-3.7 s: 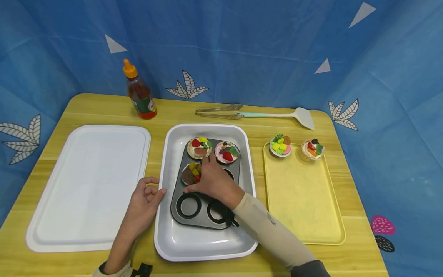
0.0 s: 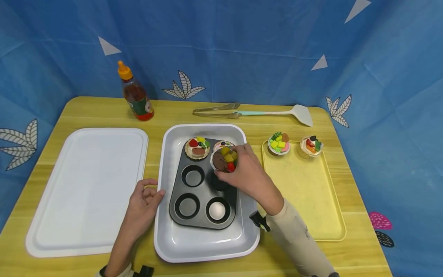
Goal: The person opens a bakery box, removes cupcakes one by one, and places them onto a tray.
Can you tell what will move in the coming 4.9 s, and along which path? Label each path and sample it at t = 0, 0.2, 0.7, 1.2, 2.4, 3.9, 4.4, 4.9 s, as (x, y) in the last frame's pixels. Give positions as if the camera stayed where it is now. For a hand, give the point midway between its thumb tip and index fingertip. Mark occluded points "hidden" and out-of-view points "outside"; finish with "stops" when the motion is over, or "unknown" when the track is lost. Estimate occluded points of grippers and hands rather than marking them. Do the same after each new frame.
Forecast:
chocolate frosted cupcake: (224, 159) (239, 159) (272, 158) (286, 164) (289, 169) hidden (289, 170) (289, 170)
right hand: (226, 161) (240, 160) (272, 159) (286, 165) (289, 170) (255, 149) (220, 143) (202, 144)

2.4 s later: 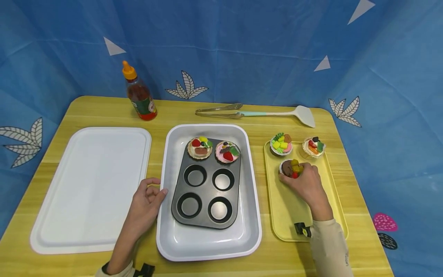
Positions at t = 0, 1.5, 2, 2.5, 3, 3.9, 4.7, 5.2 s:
right hand: (291, 171) (258, 149) (222, 143) (205, 144) (200, 147) stops

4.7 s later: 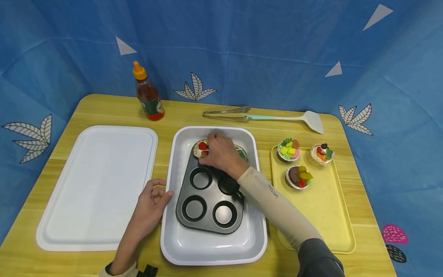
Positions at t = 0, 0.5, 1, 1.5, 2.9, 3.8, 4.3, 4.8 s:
cream frosted cupcake with strawberry and brown biscuit: (205, 149) (205, 149) (205, 151) (206, 150) (236, 151) (293, 171) (333, 171) (338, 174)
right hand: (207, 151) (207, 150) (208, 152) (208, 154) (236, 153) (291, 169) (325, 170) (333, 173)

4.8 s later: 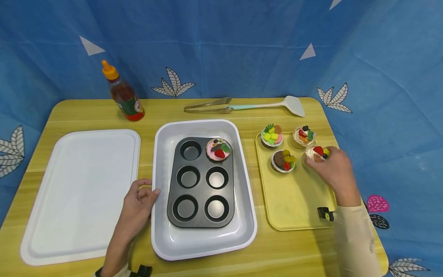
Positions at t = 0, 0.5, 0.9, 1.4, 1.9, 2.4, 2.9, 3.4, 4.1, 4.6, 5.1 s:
cream frosted cupcake with strawberry and brown biscuit: (318, 155) (311, 158) stops
right hand: (315, 155) (311, 157) (310, 158) (309, 158) (317, 155) (265, 152) (220, 148) (210, 146) (213, 153) stops

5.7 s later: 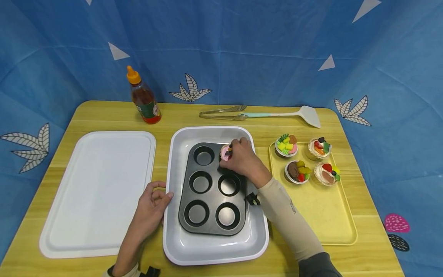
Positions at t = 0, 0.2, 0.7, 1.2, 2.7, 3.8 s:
pink frosted cupcake: (228, 153) (228, 152) (233, 151) (252, 155) (303, 202) hidden
right hand: (229, 156) (229, 154) (232, 152) (250, 154) (301, 198) unknown

